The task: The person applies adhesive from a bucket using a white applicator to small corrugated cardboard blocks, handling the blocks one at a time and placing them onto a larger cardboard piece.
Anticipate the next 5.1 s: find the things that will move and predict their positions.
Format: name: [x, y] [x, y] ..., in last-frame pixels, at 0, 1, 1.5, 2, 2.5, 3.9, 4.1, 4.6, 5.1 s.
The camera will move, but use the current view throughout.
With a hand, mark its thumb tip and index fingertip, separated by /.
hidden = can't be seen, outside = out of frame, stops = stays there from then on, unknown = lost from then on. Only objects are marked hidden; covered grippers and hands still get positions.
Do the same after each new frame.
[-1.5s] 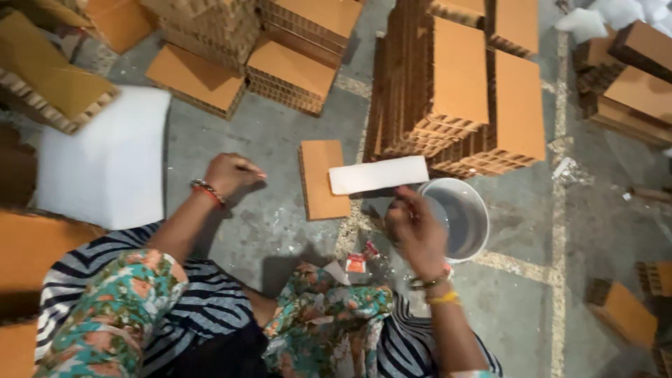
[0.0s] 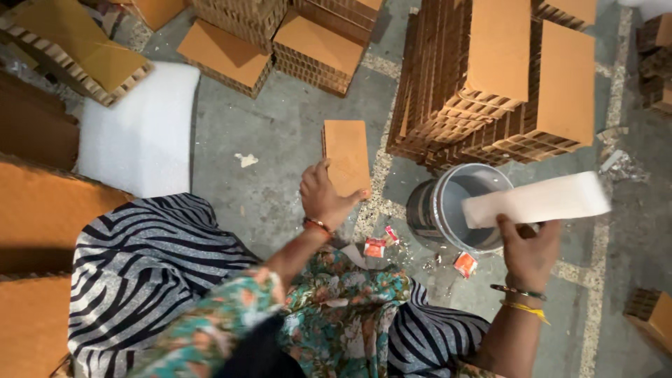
white foam applicator strip: [538, 202] [511, 202] [585, 226] [553, 224] [552, 220] [403, 150] [394, 141] [354, 130] [339, 132]
left hand: [363, 195]/[325, 161] [318, 172]/[324, 166] [319, 174]/[323, 169] [348, 211]/[314, 156] [319, 195]/[315, 139] [311, 193]/[312, 147] [311, 189]/[312, 147] [308, 199]/[310, 142] [312, 195]/[307, 148]
right hand: [501, 217]/[532, 205] [485, 216]/[505, 204] [578, 233]/[571, 230] [579, 232]/[550, 223] [554, 219]/[544, 208] [369, 158]/[390, 152] [362, 153]/[381, 148] [331, 153]/[337, 129] [318, 152]/[320, 130]

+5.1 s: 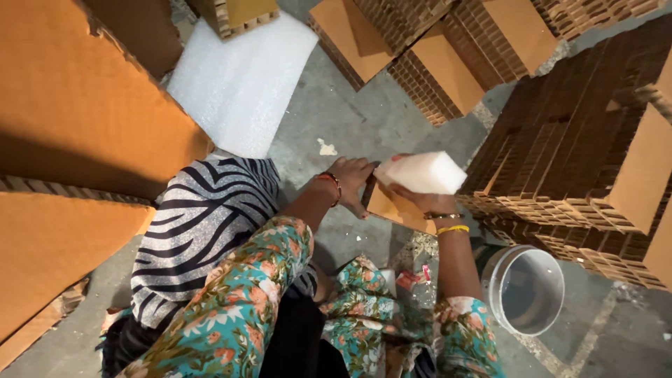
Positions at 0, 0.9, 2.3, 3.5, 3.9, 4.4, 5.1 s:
white foam applicator strip: [422, 173] [497, 232] [424, 223] [450, 258] [485, 227] [416, 192] [455, 198]
right hand: [391, 183]/[402, 161] [446, 225]/[464, 214] [382, 217]/[397, 202] [408, 245]/[424, 234] [440, 215]/[461, 223] [376, 194]/[394, 186] [423, 199]/[433, 198]

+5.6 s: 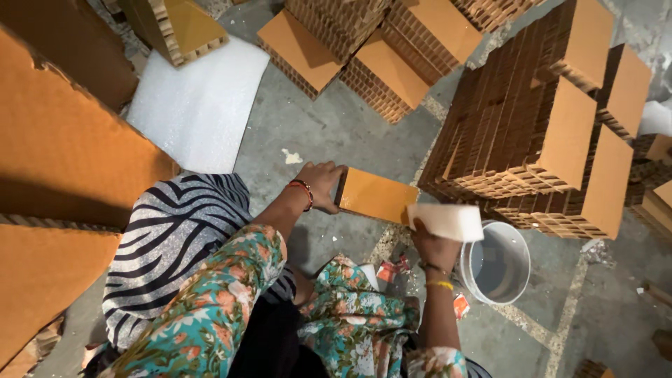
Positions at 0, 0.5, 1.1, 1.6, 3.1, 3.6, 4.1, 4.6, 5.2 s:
white foam applicator strip: [446, 222] [415, 226] [410, 271] [410, 271] [432, 246] [518, 256] [554, 259] [582, 280] [620, 298]
small honeycomb cardboard block: [378, 196] [374, 112] [365, 160] [549, 269] [596, 325] stops
small honeycomb cardboard block: hidden hidden hidden hidden hidden hidden [337, 61] [361, 158] [350, 228]
thick honeycomb cardboard block: hidden hidden hidden hidden hidden outside outside [373, 106] [306, 103]
left hand: [333, 212]/[343, 170] [330, 138]/[331, 101] [311, 150]/[333, 140] [358, 182]/[363, 162] [391, 215]/[383, 219] [370, 1]/outside [294, 37]/outside [345, 105]/[349, 91] [266, 50]/[277, 57]
right hand: [412, 219]/[423, 213] [389, 227]/[402, 218] [389, 245]/[452, 207] [532, 320]/[627, 329] [397, 262]/[412, 231] [461, 254]/[479, 248] [500, 259]/[508, 251] [529, 274]/[535, 268] [571, 300]/[590, 294]

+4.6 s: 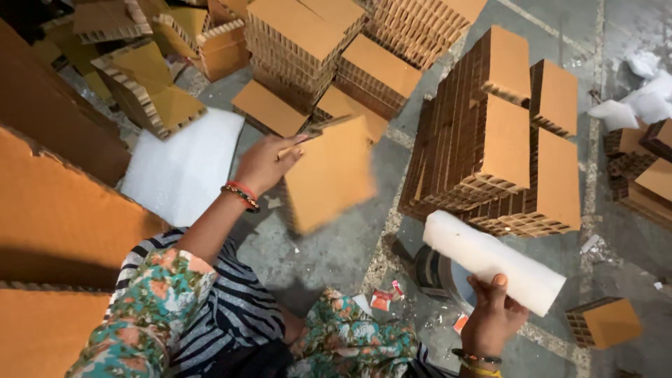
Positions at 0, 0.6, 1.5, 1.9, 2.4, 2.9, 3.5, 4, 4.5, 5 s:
white foam applicator strip: [494, 262] [526, 272] [495, 258] [502, 258] [519, 265] [541, 285] [564, 311] [564, 308] [530, 263] [486, 250]
small honeycomb cardboard block: [332, 194] [333, 261] [328, 254] [354, 230] [348, 230] stops
thick honeycomb cardboard block: [331, 147] [275, 156] [229, 156] stops
left hand: [302, 152]/[306, 139] [228, 120]/[243, 124] [289, 259]/[338, 223] [331, 250]/[342, 218] [324, 313]/[333, 312] [325, 339]/[338, 331] [357, 335]/[349, 319] [334, 344]/[319, 327] [339, 224]/[338, 213] [312, 248]/[333, 199]
right hand: [504, 276]/[514, 269] [546, 294]/[570, 286] [518, 279]/[537, 274] [524, 278]/[543, 272] [545, 277]/[574, 277] [540, 284]/[560, 281] [528, 275]/[548, 275] [524, 277]/[542, 276] [493, 275]/[512, 277] [456, 270]/[483, 278]

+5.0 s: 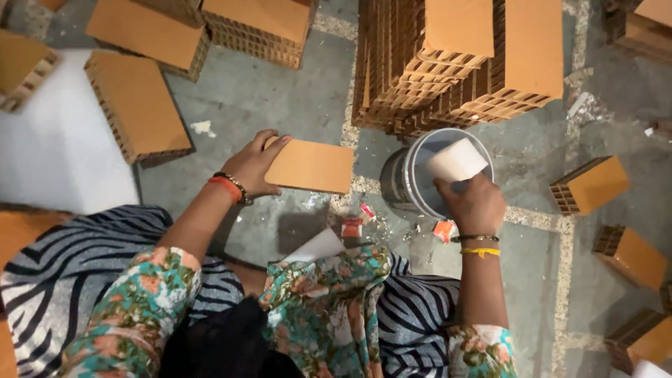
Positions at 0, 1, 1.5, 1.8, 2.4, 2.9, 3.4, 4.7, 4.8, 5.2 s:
white foam applicator strip: [456, 162] [530, 170] [524, 172] [524, 170] [540, 171] [541, 168] [536, 168] [497, 166] [496, 165] [503, 167]
right hand: [433, 183]/[462, 184] [563, 187]/[520, 190] [566, 187]/[522, 195] [566, 185]/[521, 194] [568, 186]/[533, 186] [572, 187]/[538, 188] [570, 187]/[537, 186] [496, 189]/[535, 163] [493, 185]/[531, 160] [506, 185]/[534, 166]

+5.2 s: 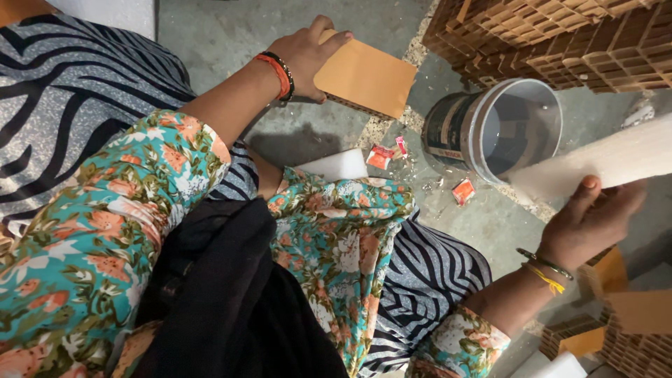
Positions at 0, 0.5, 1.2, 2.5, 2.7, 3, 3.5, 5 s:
white foam applicator strip: [593, 163] [585, 182] [619, 187] [440, 86] [435, 102] [428, 88] [384, 48] [430, 128]
small honeycomb cardboard block: [365, 76] [364, 79] [369, 81] [353, 85] [355, 90] [351, 90] [336, 83] [357, 92]
left hand: [318, 99]/[348, 34] [318, 100]/[348, 38] [308, 94]/[345, 36] [302, 105]/[319, 42] [301, 110]/[322, 47] [300, 111]/[323, 40] [302, 117]/[318, 31] [299, 116]/[317, 48]
right hand: [592, 184]/[628, 175] [588, 199]/[609, 201] [643, 225]/[598, 188] [397, 86]/[420, 76] [402, 97]/[423, 105] [389, 84]/[414, 86] [343, 55]/[371, 28] [398, 130]/[413, 107]

